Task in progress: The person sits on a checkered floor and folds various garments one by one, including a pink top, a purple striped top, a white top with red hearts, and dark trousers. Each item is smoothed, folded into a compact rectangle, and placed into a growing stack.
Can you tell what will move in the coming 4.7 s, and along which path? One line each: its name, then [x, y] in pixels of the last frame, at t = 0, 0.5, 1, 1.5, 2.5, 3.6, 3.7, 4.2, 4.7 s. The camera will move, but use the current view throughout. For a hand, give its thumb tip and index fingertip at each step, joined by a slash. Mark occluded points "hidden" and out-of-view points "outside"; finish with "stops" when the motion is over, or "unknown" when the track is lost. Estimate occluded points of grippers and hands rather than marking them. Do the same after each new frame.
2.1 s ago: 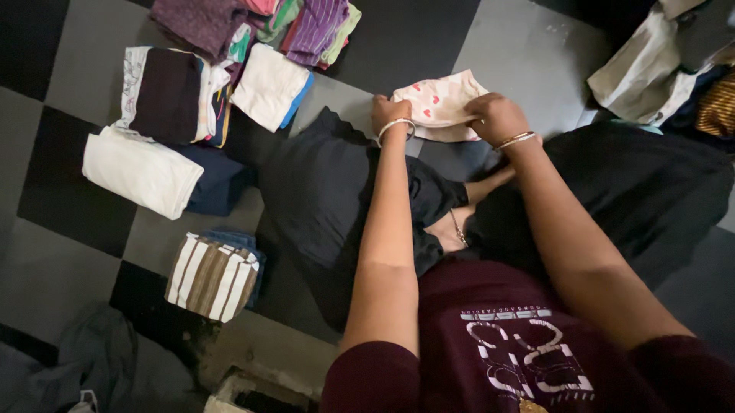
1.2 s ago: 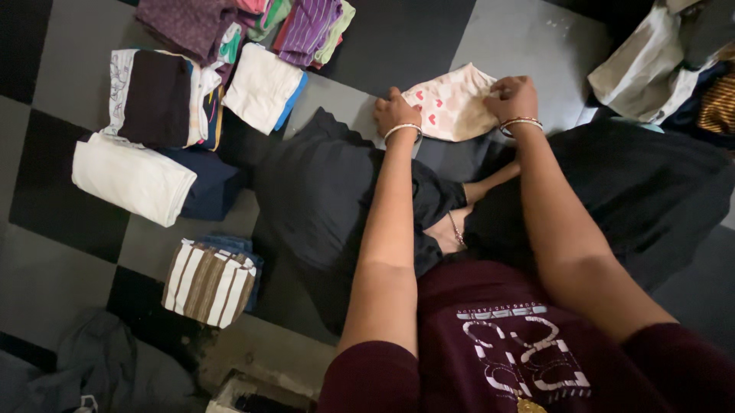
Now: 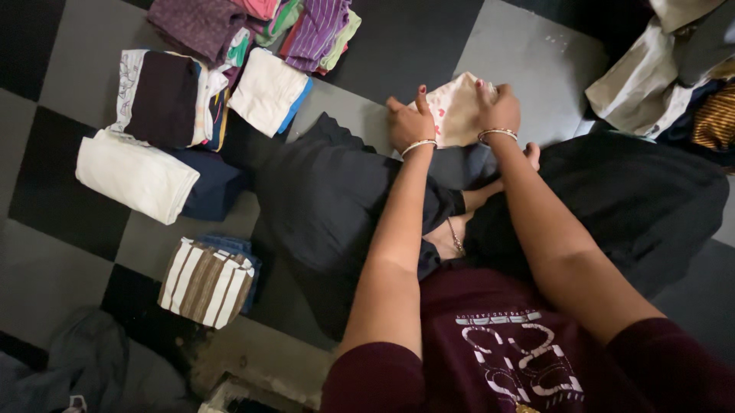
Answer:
white garment with red hearts: [456, 110] [455, 104] [460, 101] [452, 105] [466, 98] [444, 57] [437, 58] [327, 24] [327, 26]
left hand: [421, 89]/[398, 107] [418, 84]/[406, 99] [414, 79]/[398, 95] [419, 97]/[395, 98] [459, 130]/[460, 98] [446, 80]/[440, 72] [441, 78]/[429, 69] [306, 11]/[308, 14] [308, 29]/[288, 40]
right hand: [480, 83]/[496, 92] [498, 75]/[501, 88] [515, 66]/[517, 78] [494, 82]/[502, 88] [490, 81]/[487, 100] [466, 77]/[474, 65] [462, 76]/[471, 67] [437, 117]/[442, 95] [437, 122]/[446, 106]

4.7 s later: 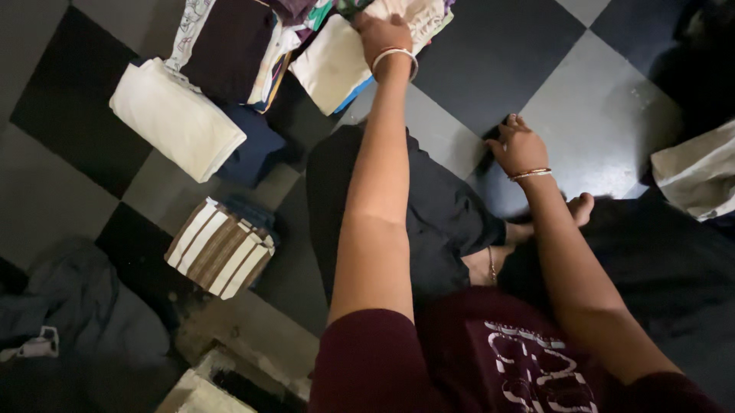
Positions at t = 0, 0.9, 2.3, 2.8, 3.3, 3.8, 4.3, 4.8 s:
white garment with red hearts: [416, 16] [389, 17] [402, 10] stops
plain white shorts: hidden hidden hidden [506, 81] [517, 118] [503, 111] stops
left hand: [393, 12]/[367, 17] [424, 32]/outside [487, 155]/[498, 130] [476, 117]/[476, 101] [477, 112]/[463, 95] [455, 83]/[447, 87] [467, 89]/[454, 93] [470, 97]/[452, 96]
right hand: [489, 144]/[502, 130] [489, 146]/[501, 134] [720, 102]/outside [507, 154]/[508, 145] [549, 131]/[547, 114] [547, 150]/[535, 132] [515, 152]/[518, 137] [488, 160]/[485, 152]

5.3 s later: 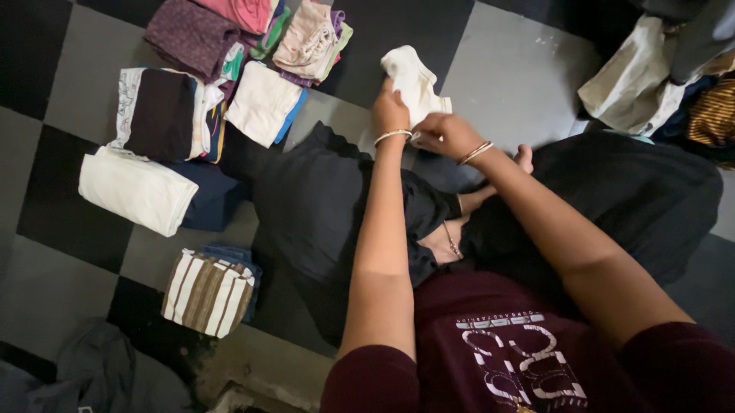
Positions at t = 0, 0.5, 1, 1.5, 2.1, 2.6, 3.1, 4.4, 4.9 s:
plain white shorts: [415, 84] [436, 109] [442, 106] [463, 89] [453, 93] [471, 105] [455, 112] [433, 85] [444, 92]
left hand: [398, 92]/[395, 79] [424, 97]/[432, 74] [430, 89]/[433, 64] [432, 92]/[432, 87] [463, 101]/[445, 73] [439, 83]/[428, 93] [418, 103]/[407, 116] [429, 109]/[421, 86] [452, 135]/[452, 102]
right hand: [423, 139]/[418, 129] [448, 101]/[440, 86] [458, 93]/[454, 81] [483, 73]/[483, 67] [459, 95]/[473, 80] [488, 88]/[488, 76] [423, 115]/[415, 96] [487, 74]/[447, 83] [479, 85]/[480, 64]

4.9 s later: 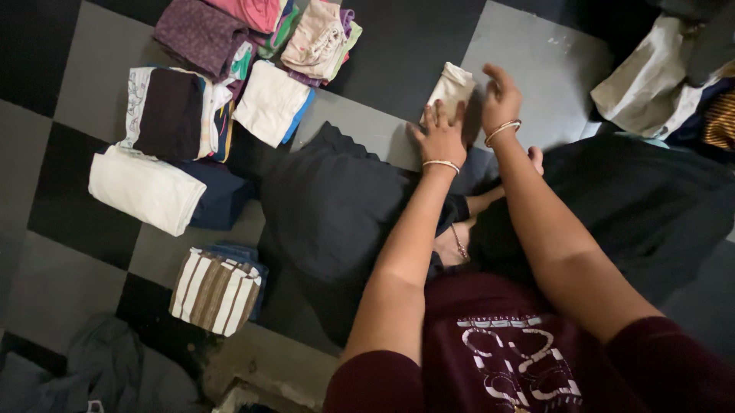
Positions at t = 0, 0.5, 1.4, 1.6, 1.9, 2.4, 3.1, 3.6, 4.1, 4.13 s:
plain white shorts: [450, 92] [446, 109] [456, 110] [459, 105] [467, 74] [453, 71] [451, 71] [313, 12] [326, 24] [328, 25]
left hand: [457, 135]/[458, 102] [447, 153]/[461, 131] [449, 123]/[420, 95] [456, 124]/[426, 97] [450, 94]/[445, 92] [458, 88]/[444, 78] [451, 83]/[445, 84] [309, 7]/[316, 8] [311, 28]/[320, 45] [309, 28]/[317, 49]
right hand: [486, 85]/[488, 64] [451, 100]/[461, 70] [470, 116]/[478, 102] [475, 100]/[476, 87] [488, 62]/[490, 59] [475, 66]/[478, 64] [487, 58]/[477, 62] [422, 131]/[422, 115] stops

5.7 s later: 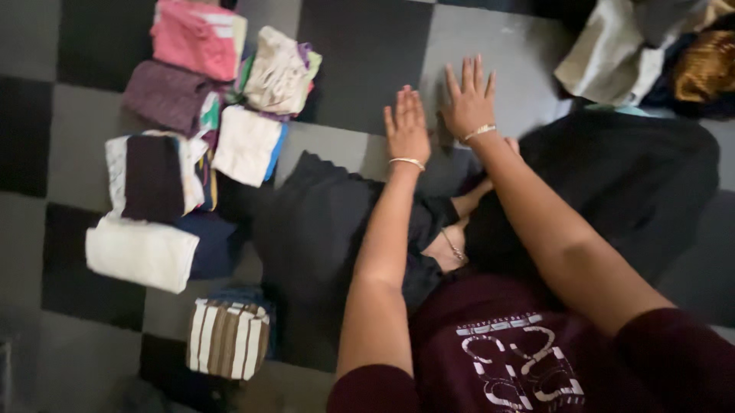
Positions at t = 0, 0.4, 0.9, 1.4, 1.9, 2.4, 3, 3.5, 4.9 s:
dark trousers with red drawstring: [663, 17] [594, 27] [502, 41] [423, 52] [413, 67] [437, 82] [410, 85] [428, 83] [435, 93]
left hand: [428, 125]/[412, 89] [433, 138]/[414, 96] [432, 138]/[410, 98] [398, 123]/[370, 98] [401, 124]/[374, 97] [422, 143]/[428, 119] [384, 123]/[362, 102] [391, 102]/[380, 103] [350, 92]/[354, 109]

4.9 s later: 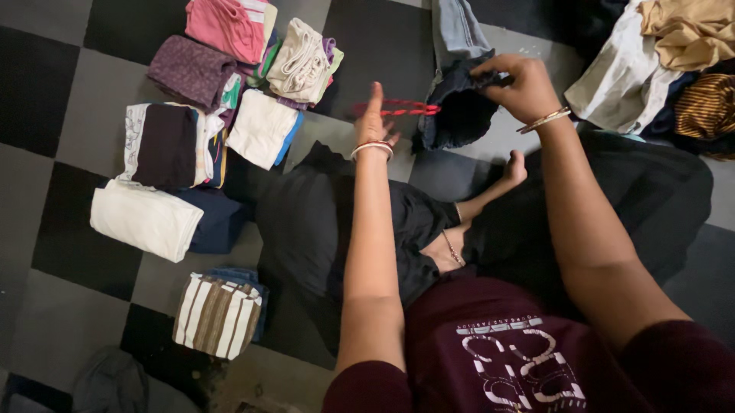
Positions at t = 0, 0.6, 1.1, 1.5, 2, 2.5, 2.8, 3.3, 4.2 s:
dark trousers with red drawstring: [462, 92] [465, 81] [480, 61] [535, 92] [500, 72] [451, 78] [457, 81] [413, 75] [424, 102]
left hand: [377, 84]/[377, 103] [441, 102]/[441, 78] [481, 111]/[489, 90] [513, 160]/[519, 143] [493, 50]/[485, 55] [391, 49]/[385, 66] [374, 74]/[363, 84] [405, 103]/[399, 110] [400, 111]/[391, 102]
right hand: [487, 90]/[477, 70] [480, 126]/[470, 108] [458, 56]/[454, 34] [455, 53]/[452, 34] [451, 70]/[449, 55] [537, 64]/[537, 54] [593, 12]/[609, 4] [463, 73]/[450, 48] [416, 132]/[427, 132]

